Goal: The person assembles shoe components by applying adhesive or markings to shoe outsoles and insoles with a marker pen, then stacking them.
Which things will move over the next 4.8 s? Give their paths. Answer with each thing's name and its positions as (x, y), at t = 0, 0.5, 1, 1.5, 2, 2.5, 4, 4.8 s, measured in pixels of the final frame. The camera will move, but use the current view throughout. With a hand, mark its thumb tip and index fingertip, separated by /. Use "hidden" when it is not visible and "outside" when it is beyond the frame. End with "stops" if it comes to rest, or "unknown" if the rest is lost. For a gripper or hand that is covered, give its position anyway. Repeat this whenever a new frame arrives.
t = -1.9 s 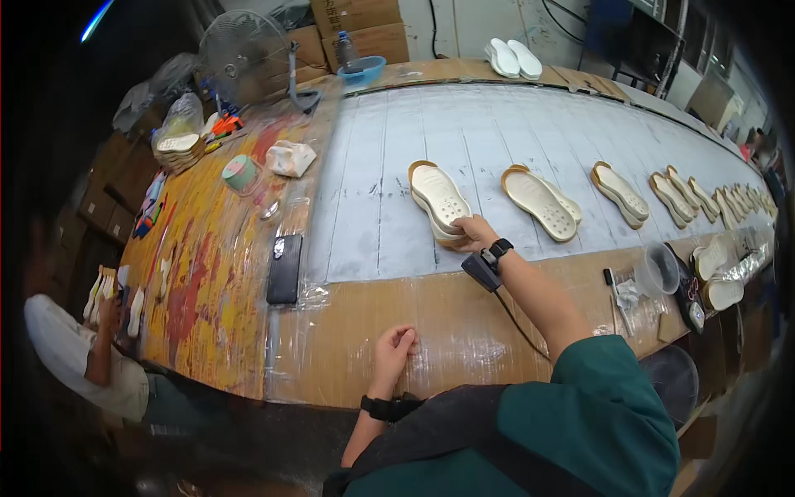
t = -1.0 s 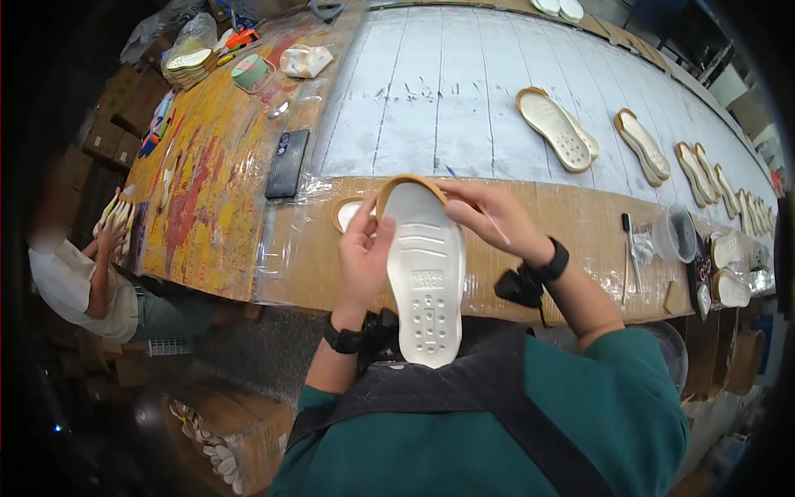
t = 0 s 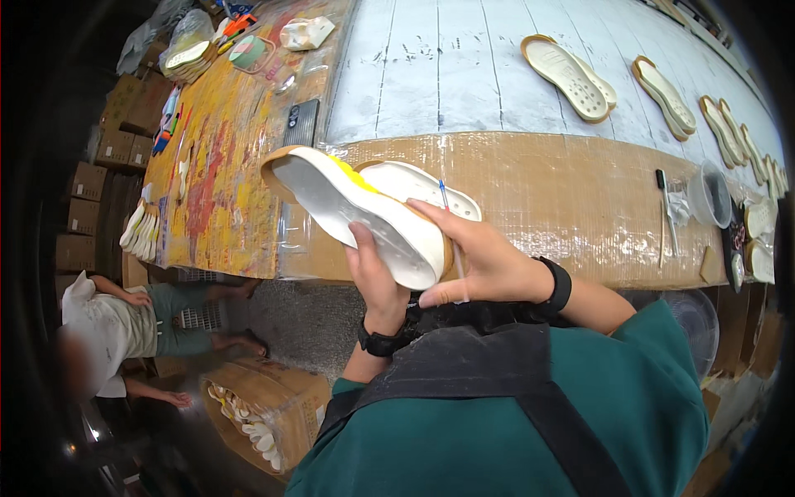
white shoe sole with tan rim: (358, 216) (343, 239) (372, 228) (347, 204) (347, 204) hidden hidden hidden
white shoe sole with tan rim: (422, 190) (402, 203) (436, 169) (425, 236) (424, 235) (392, 223) (383, 193) (383, 193)
white shoe sole with tan rim: (564, 78) (564, 78) (564, 78) (564, 78) (564, 78) (564, 78) (451, 236) (456, 244)
thin pen with blue tip: (452, 239) (474, 223) (480, 201) (487, 176) (476, 207) (463, 243) (514, 168) (500, 248)
left hand: (354, 223)/(365, 200) (350, 244)/(370, 229) (361, 237)/(370, 242) (423, 231)/(380, 188) (419, 229)/(385, 192) (362, 210)/(360, 193) (407, 198)/(384, 166) (441, 261)/(407, 224)
right hand: (427, 302)/(409, 200) (440, 251)/(427, 206) (475, 175)/(465, 166) (451, 171)/(441, 137) (452, 198)/(439, 191) (438, 283)/(423, 198) (475, 178)/(460, 160) (466, 278)/(450, 223)

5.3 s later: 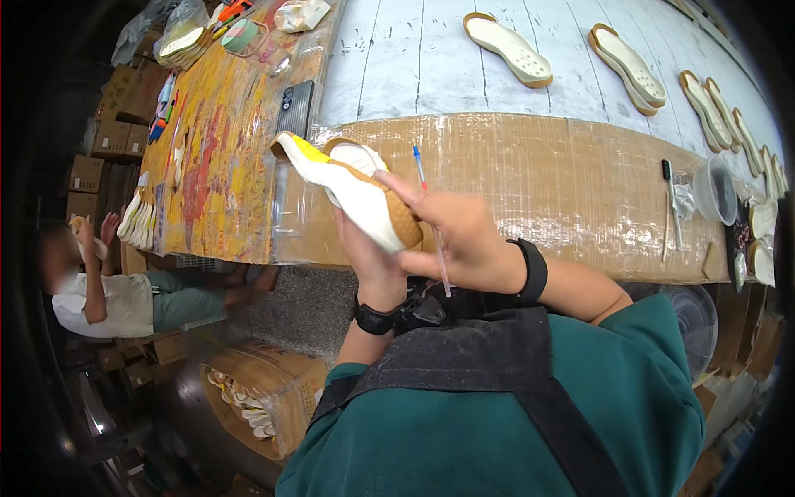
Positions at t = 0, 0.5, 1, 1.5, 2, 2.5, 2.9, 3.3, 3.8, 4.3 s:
white shoe sole with tan rim: (348, 194) (361, 191) (371, 191) (341, 176) (341, 176) (341, 176) (341, 176) (341, 176) hidden hidden
white shoe sole with tan rim: (508, 50) (506, 48) (482, 47) (449, 95) (462, 214) (435, 215) (392, 199) (342, 229) (368, 191) (382, 195)
white shoe sole with tan rim: (627, 66) (627, 66) (627, 66) (627, 66) (627, 66) (627, 66) (627, 66) (627, 66) (617, 50) (575, 50)
thin pen with blue tip: (432, 220) (541, 65) (523, 68) hidden hidden hidden (509, 223) (500, 253) hidden hidden
left hand: (351, 197)/(361, 179) (349, 209)/(326, 185) (357, 195)/(329, 170) (378, 187)/(344, 147) (386, 142)/(390, 115) (432, 242)/(396, 199) (368, 198)/(347, 165) (326, 200)/(354, 139) (336, 194)/(319, 167) (332, 192)/(325, 174)
right hand: (402, 264)/(386, 176) (530, 65)/(546, 61) (493, 58)/(507, 59) (493, 137)/(479, 106) (467, 109)/(455, 115) (474, 245)/(444, 206) (468, 300)/(449, 170) (470, 332)/(438, 249) (604, 86)/(602, 77) (615, 90)/(613, 85)

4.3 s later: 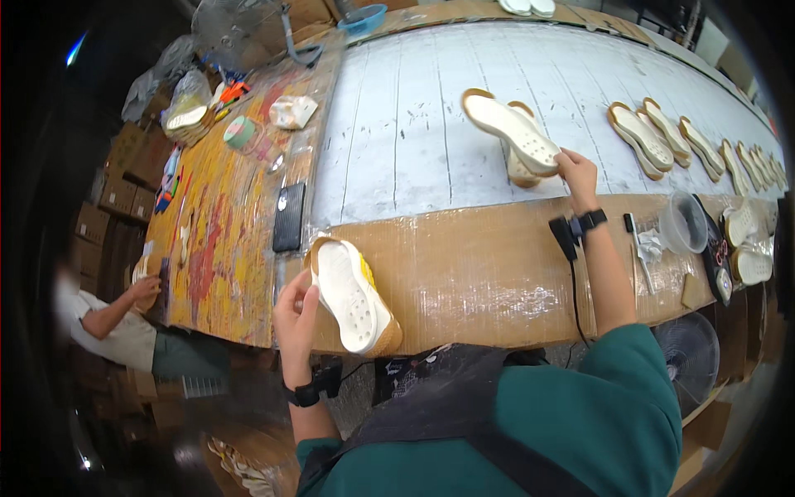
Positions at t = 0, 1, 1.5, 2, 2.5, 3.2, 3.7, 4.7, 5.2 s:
white shoe sole with tan rim: (511, 132) (398, 321) (347, 328) (324, 320) (303, 328) (350, 289) (345, 338) stops
white shoe sole with tan rim: (522, 159) (522, 159) (522, 159) (522, 159) (522, 159) (476, 149) (372, 326) (348, 346) (279, 378)
thin pen with blue tip: hidden hidden (435, 315) (428, 321) (457, 287) (469, 273) (479, 261) (449, 305) (411, 310)
left hand: (314, 289)/(308, 274) (368, 316)/(333, 272) (345, 319)/(297, 285) (306, 301)/(324, 284) (288, 308)/(317, 295) (325, 289)/(322, 276) (328, 282)/(294, 233) (340, 327)/(279, 286) (262, 335)/(283, 309)
right hand: (557, 156)/(556, 151) (428, 301)/(404, 278) (418, 371)/(387, 268) (412, 391)/(371, 311) (427, 307)/(410, 286) (477, 162)/(486, 158) (428, 280)/(406, 241) (425, 373)/(379, 284) (419, 376)/(374, 333)

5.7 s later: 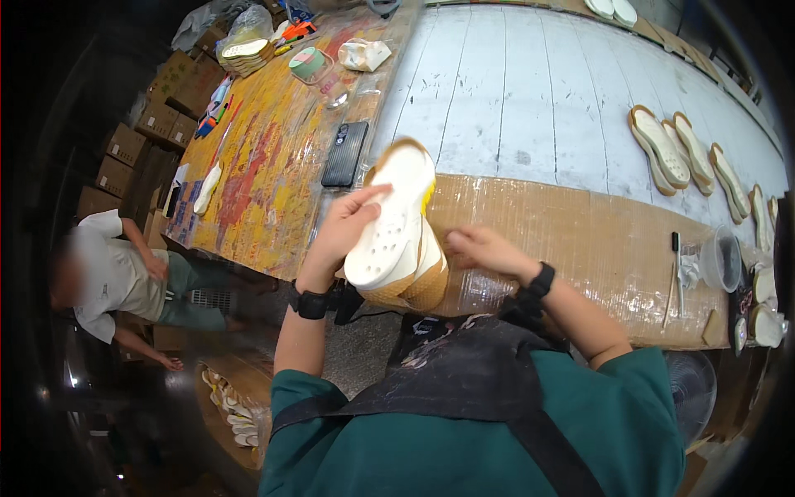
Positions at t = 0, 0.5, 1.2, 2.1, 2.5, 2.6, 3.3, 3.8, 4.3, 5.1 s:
white shoe sole with tan rim: hidden hidden (512, 228) (523, 230) (522, 224) (519, 224) (514, 182) (534, 221) (538, 242) (543, 271)
white shoe sole with tan rim: hidden (403, 250) (491, 224) (499, 226) (501, 221) (498, 222) (495, 183) (521, 222) (538, 239) (525, 274)
white shoe sole with tan rim: hidden (387, 272) (473, 227) (477, 227) (481, 223) (481, 225) (482, 189) (506, 226) (524, 245) (509, 278)
white shoe sole with tan rim: hidden (369, 271) (453, 232) (456, 235) (461, 231) (463, 232) (466, 197) (491, 235) (514, 252) (491, 284)
white shoe sole with tan rim: (416, 263) (349, 273) (435, 236) (436, 237) (439, 231) (443, 232) (448, 205) (477, 243) (499, 261) (468, 288)
white shoe sole with tan rim: (391, 217) (313, 276) (405, 234) (409, 232) (416, 226) (418, 228) (418, 204) (437, 236) (459, 248) (458, 283)
left hand: (376, 209)/(389, 190) (311, 264)/(335, 251) (424, 252)/(432, 233) (412, 224)/(432, 227) (416, 213)/(434, 218) (423, 215)/(438, 220) (445, 238)/(416, 186) (460, 265)/(420, 213) (487, 300)/(434, 227) (430, 286)/(448, 258)
right hand: (452, 233)/(443, 234) (384, 266)/(403, 226) (493, 238)/(507, 183) (518, 228)/(515, 199) (514, 210)/(507, 197) (510, 211)/(500, 202) (521, 162)/(501, 155) (542, 187)/(517, 190) (551, 204)/(524, 200) (537, 235)/(518, 238)

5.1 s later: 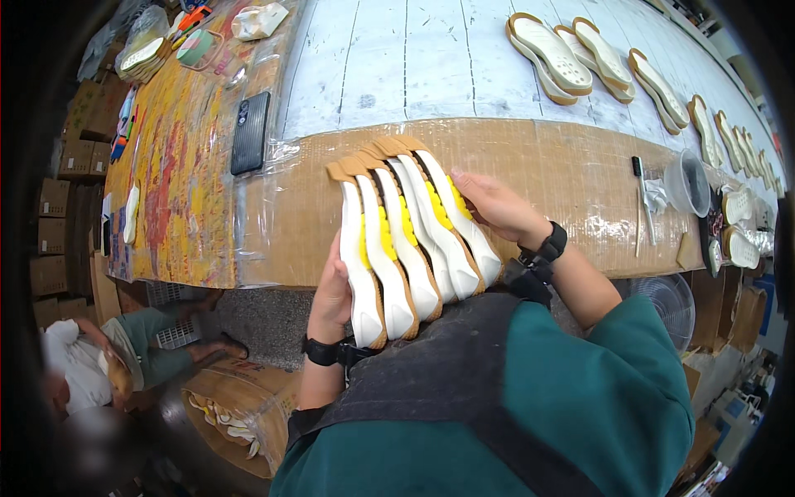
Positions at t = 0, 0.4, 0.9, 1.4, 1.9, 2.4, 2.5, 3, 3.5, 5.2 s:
white shoe sole with tan rim: (467, 216) (477, 222) (478, 231) (490, 235) (501, 240) (506, 242) (507, 246) (489, 216) (541, 184) hidden
white shoe sole with tan rim: (447, 224) (456, 231) (459, 244) (470, 248) (481, 251) (486, 255) (487, 257) (469, 223) (508, 175) hidden
white shoe sole with tan rim: (429, 231) (436, 239) (442, 254) (453, 257) (464, 261) (468, 262) (468, 265) (450, 230) (480, 187) hidden
white shoe sole with tan rim: (410, 242) (417, 244) (429, 259) (439, 265) (450, 271) (456, 275) (454, 276) (439, 241) (450, 199) hidden
white shoe sole with tan rim: (386, 251) (395, 250) (410, 252) (420, 256) (430, 260) (435, 261) (433, 264) (418, 251) (411, 207) hidden
white shoe sole with tan rim: (358, 255) (359, 246) (359, 248) (366, 249) (374, 251) (382, 255) (382, 258) (381, 257) (358, 216) hidden
thin pen with blue tip: hidden (476, 179) (451, 167) (461, 173) (486, 177) (494, 187) (487, 193) hidden hidden hidden
left hand: (337, 262)/(360, 223) (369, 252)/(348, 206) (382, 269)/(328, 211) unknown
right hand: (451, 176)/(431, 184) (424, 171)/(410, 152) (409, 184)/(393, 180) (412, 187)/(397, 185) (438, 197)/(421, 190) (442, 204)/(430, 199) (441, 204)/(430, 202) (499, 216)/(480, 216) (535, 135)/(497, 151) (187, 145)/(192, 151)

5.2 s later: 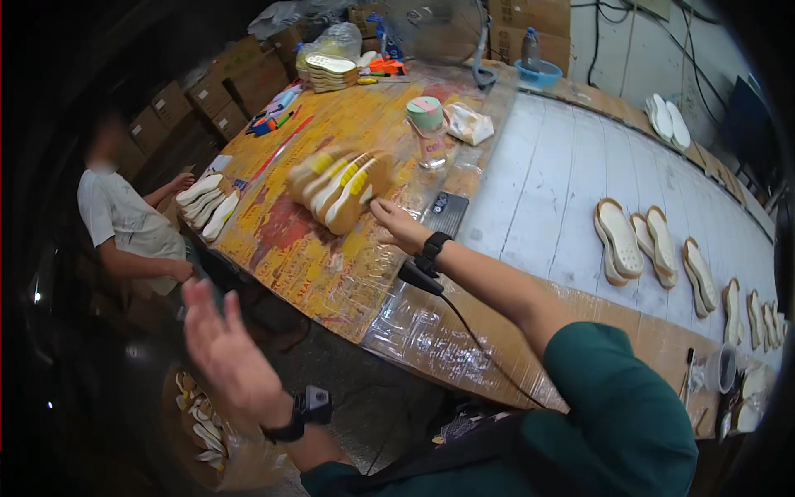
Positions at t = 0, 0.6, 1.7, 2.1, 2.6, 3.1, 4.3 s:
white shoe sole with tan rim: (619, 236) (619, 236) (585, 281) (573, 366) (572, 369) (552, 339) (518, 341)
white shoe sole with tan rim: (611, 263) (611, 263) (611, 263) (611, 263) (611, 263) (611, 263) (559, 252)
thin pen with blue tip: hidden hidden hidden (622, 316) (612, 365) (597, 369) hidden
left hand: (213, 358)/(195, 302) (243, 432)/(182, 369) (526, 306)/(516, 281) (564, 324)/(554, 286) (547, 345)/(524, 310) (547, 347)/(530, 324) (513, 354)/(488, 332)
right hand: (386, 198)/(376, 202) (757, 300)/(754, 294) (612, 308)/(604, 297) (614, 311)/(598, 298) (598, 372)/(580, 345) (571, 401)/(583, 334) (583, 287)/(575, 271)

